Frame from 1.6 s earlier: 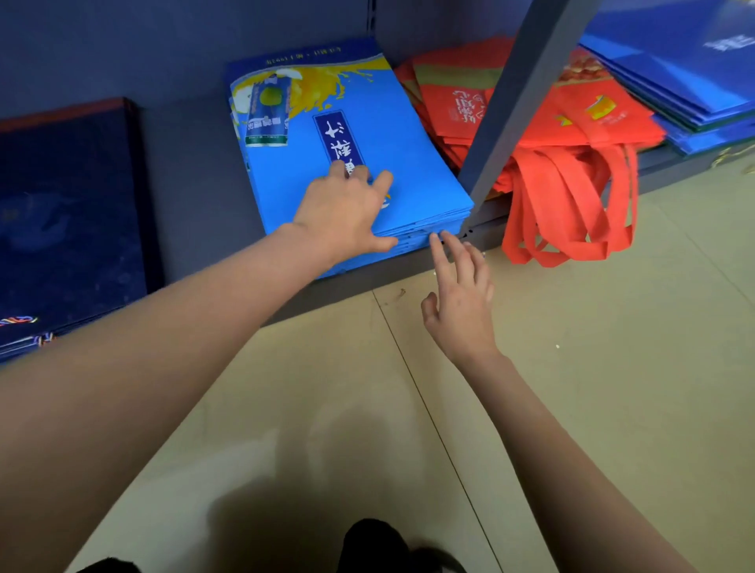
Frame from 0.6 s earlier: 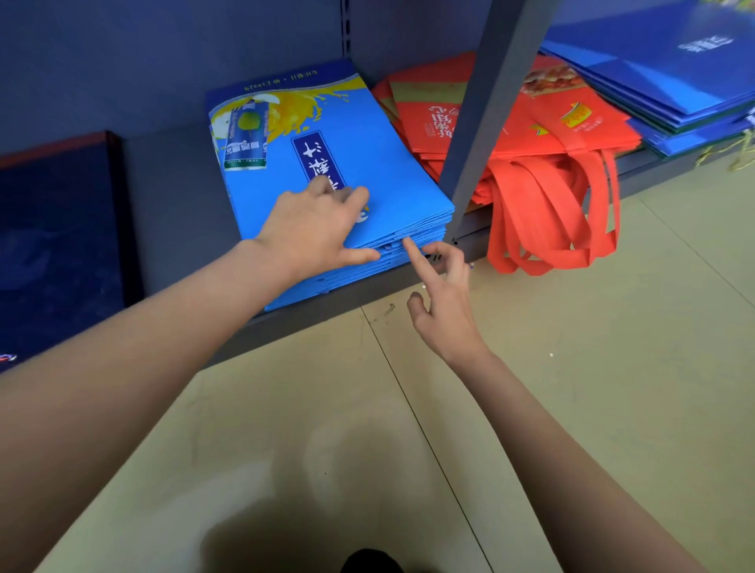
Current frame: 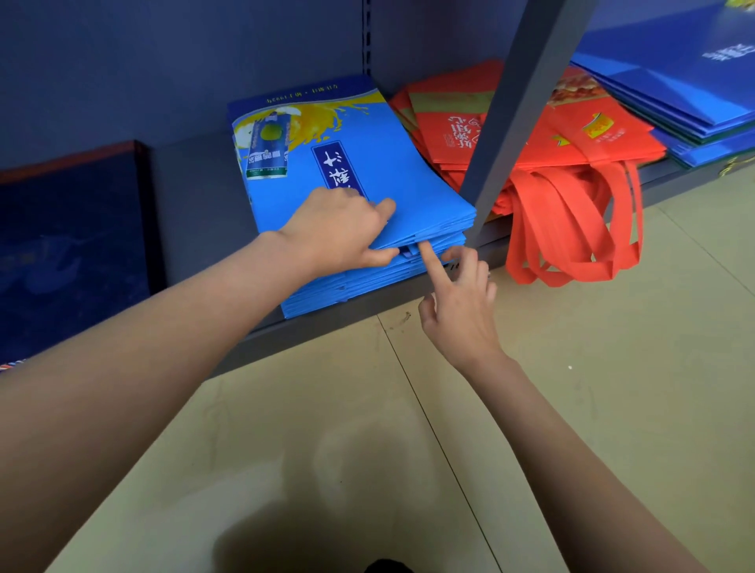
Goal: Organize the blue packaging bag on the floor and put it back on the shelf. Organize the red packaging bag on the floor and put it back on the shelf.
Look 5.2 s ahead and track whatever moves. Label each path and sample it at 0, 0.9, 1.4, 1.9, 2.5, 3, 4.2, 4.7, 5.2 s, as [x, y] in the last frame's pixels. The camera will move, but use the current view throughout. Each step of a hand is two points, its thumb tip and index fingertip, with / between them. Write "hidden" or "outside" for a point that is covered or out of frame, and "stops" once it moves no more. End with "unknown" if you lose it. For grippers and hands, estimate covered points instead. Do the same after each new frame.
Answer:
stack of light blue pear juice bags: [347, 189] [346, 185] [346, 188] [345, 187] [345, 192] [346, 191] [300, 207] [252, 209] [256, 211]
left hand: [401, 239]/[382, 200] [388, 267]/[379, 213] [393, 265]/[376, 222] [387, 272]/[384, 212] [376, 254]/[381, 204] [383, 249]/[383, 193] [254, 277]/[232, 241] [246, 349]/[189, 252] [201, 340]/[197, 255]
right hand: [434, 297]/[426, 242] [451, 332]/[439, 264] [449, 327]/[438, 262] [442, 322]/[431, 259] [452, 320]/[435, 259] [430, 302]/[414, 247] [363, 246]/[381, 221] [310, 257]/[351, 190] [361, 292]/[318, 206]

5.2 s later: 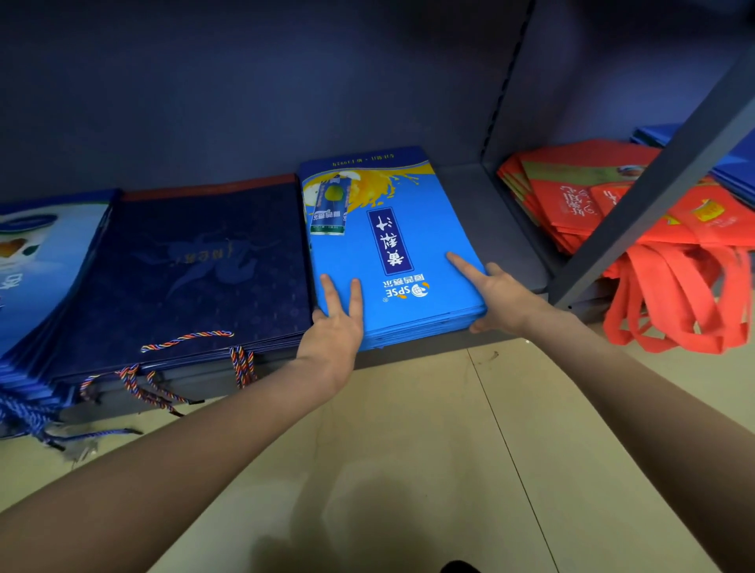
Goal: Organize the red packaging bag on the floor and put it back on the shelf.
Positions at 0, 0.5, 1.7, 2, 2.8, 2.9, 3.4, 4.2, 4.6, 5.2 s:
stack of red tote bags: hidden hidden [679, 198] [702, 190] [715, 201] [720, 202] [717, 200] [746, 186] outside outside
red tote bag with gold band: hidden hidden [636, 189] [642, 187] [644, 194] [645, 194] [637, 191] [643, 185] [647, 183] [656, 187]
left hand: [336, 342]/[351, 272] [401, 306]/[410, 274] [646, 280]/[645, 209] [628, 288]/[632, 210] [614, 271]/[609, 193] [618, 275]/[613, 195] [590, 261]/[605, 200] [604, 265]/[581, 191] [621, 260]/[587, 187] [626, 264]/[628, 202]
right hand: [472, 325]/[448, 247] [496, 309]/[475, 276] [727, 263]/[696, 194] [731, 256]/[678, 195] [740, 248]/[696, 183] [742, 246]/[695, 186] [741, 233]/[691, 187] outside/[702, 180] [751, 235]/[699, 181] outside/[713, 199]

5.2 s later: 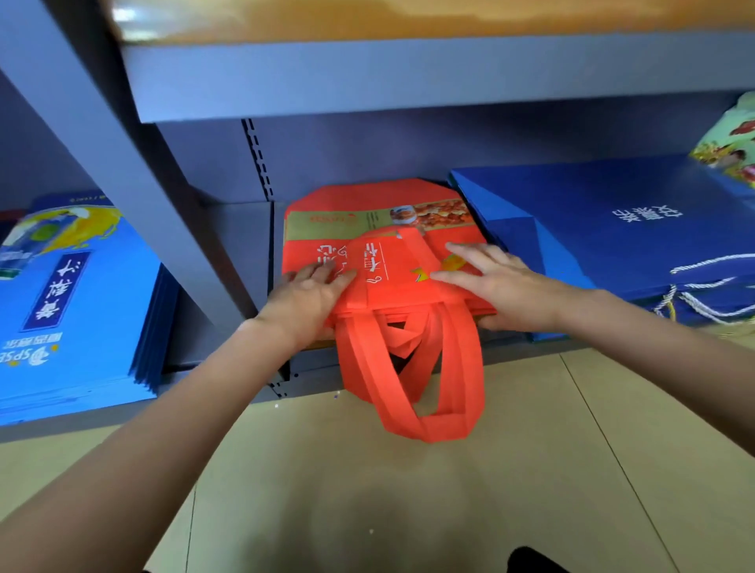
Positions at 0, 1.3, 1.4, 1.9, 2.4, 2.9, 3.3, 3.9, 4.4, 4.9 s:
stack of red tote bags: [383, 269] [386, 285] [386, 285] [386, 285] [386, 285] [386, 285] [386, 285] [380, 283] [384, 286] [378, 282]
red tote bag with gold band: [383, 246] [382, 227] [386, 233] [374, 211] [474, 205] [575, 435] [487, 195] [380, 242] stops
left hand: [339, 333]/[352, 261] [345, 248]/[333, 255] [352, 260]/[336, 267] [349, 253]/[348, 220] [363, 197]/[353, 163] [440, 270]/[439, 185] [371, 274]/[360, 235] [376, 307]/[386, 280] [364, 307]/[388, 284] [370, 313]/[373, 273]
right hand: [479, 317]/[429, 266] [444, 239]/[452, 213] [449, 216]/[467, 211] [428, 233]/[385, 207] [575, 162]/[535, 156] [661, 245]/[654, 247] [541, 261]/[537, 250] [448, 302]/[447, 261] [486, 304]/[469, 278] [474, 319]/[462, 311]

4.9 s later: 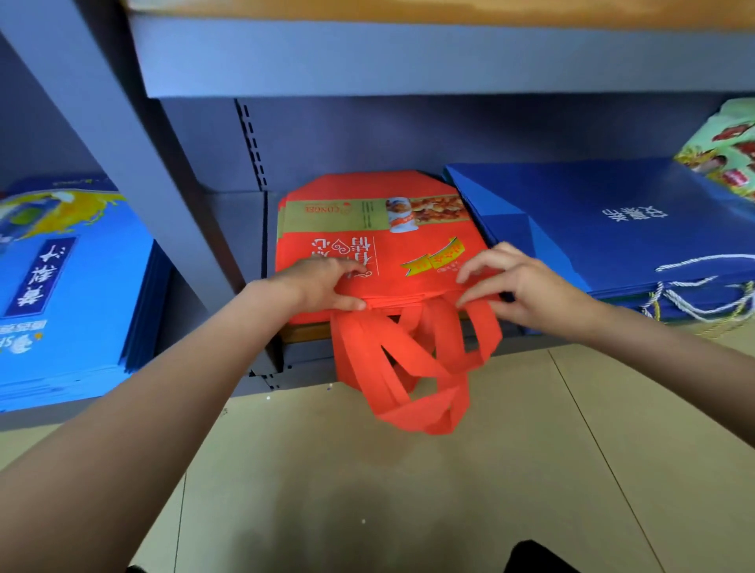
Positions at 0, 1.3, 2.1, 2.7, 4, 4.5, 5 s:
stack of red tote bags: [380, 272] [386, 268] [396, 255] [388, 267] [388, 265] [381, 271] [388, 262]
red tote bag with gold band: [377, 239] [378, 214] [390, 162] [383, 219] [382, 201] [382, 232] [388, 201]
left hand: [366, 306]/[369, 265] [359, 247]/[367, 230] [320, 179]/[321, 180] [334, 284]/[355, 258] [343, 226]/[349, 203] [351, 305]/[359, 263] [354, 233]/[345, 222]
right hand: [470, 312]/[457, 304] [483, 230]/[494, 240] [491, 239]/[490, 227] [453, 272]/[445, 269] [483, 238]/[481, 207] [465, 331]/[458, 323] [488, 303]/[457, 274]

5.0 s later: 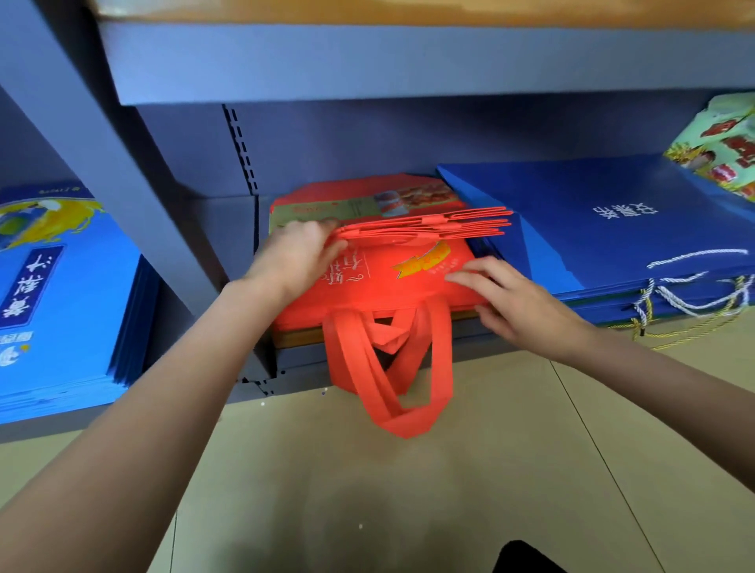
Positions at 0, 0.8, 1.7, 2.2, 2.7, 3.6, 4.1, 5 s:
red tote bag with gold band: [377, 203] [368, 216] [368, 209] [361, 199] [365, 140] [367, 223] [368, 201] [371, 224]
left hand: [345, 237]/[336, 225] [354, 275]/[371, 259] [352, 265]/[364, 252] [348, 269]/[352, 229] [291, 195]/[331, 144] [350, 302]/[369, 283] [318, 259]/[357, 242] [346, 310]/[370, 265]
right hand: [481, 304]/[448, 275] [443, 309]/[422, 296] [464, 316]/[445, 305] [451, 234]/[465, 231] [410, 284]/[418, 256] [445, 291]/[433, 249] [456, 240]/[463, 207] [422, 306]/[422, 293]

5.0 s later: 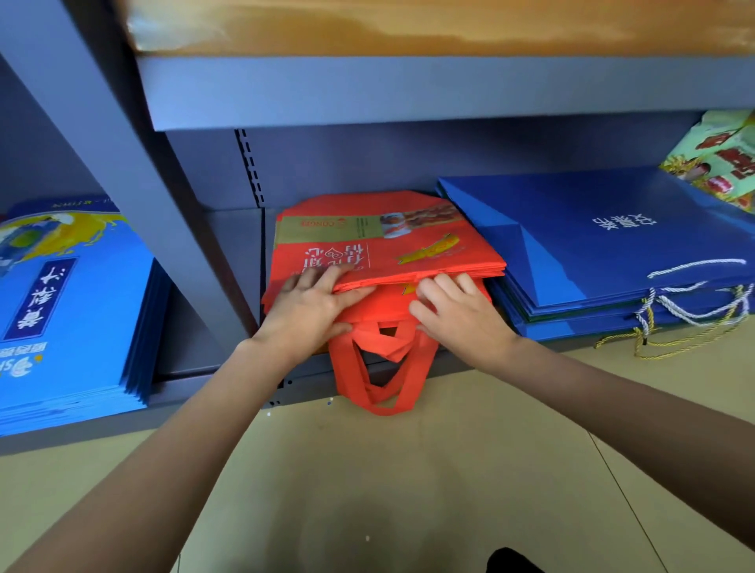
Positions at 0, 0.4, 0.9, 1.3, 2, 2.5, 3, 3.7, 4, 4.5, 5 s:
stack of red tote bags: [380, 284] [374, 272] [378, 279] [378, 260] [386, 257] [385, 242] [383, 232] [379, 224] [378, 222] [375, 220] [373, 228]
red tote bag with gold band: [377, 236] [376, 207] [377, 231] [372, 205] [380, 203] [387, 177] [372, 145] hidden hidden hidden hidden
left hand: [353, 320]/[376, 276] [326, 259]/[349, 254] [361, 322]/[378, 272] [337, 253]/[368, 231] [341, 255]/[376, 238] [328, 228]/[371, 199] [306, 188]/[344, 167] [311, 172]/[339, 147] [317, 166]/[343, 145] [362, 164]/[333, 131] [325, 179]/[322, 138]
right hand: [428, 316]/[427, 303] [433, 328]/[425, 295] [440, 312]/[442, 287] [431, 231]/[439, 227] [454, 248]/[446, 247] [472, 188]/[461, 189] [463, 218]/[434, 183] [424, 237]/[416, 221] [461, 185]/[460, 160] [427, 161]/[425, 138] [407, 304]/[383, 257]

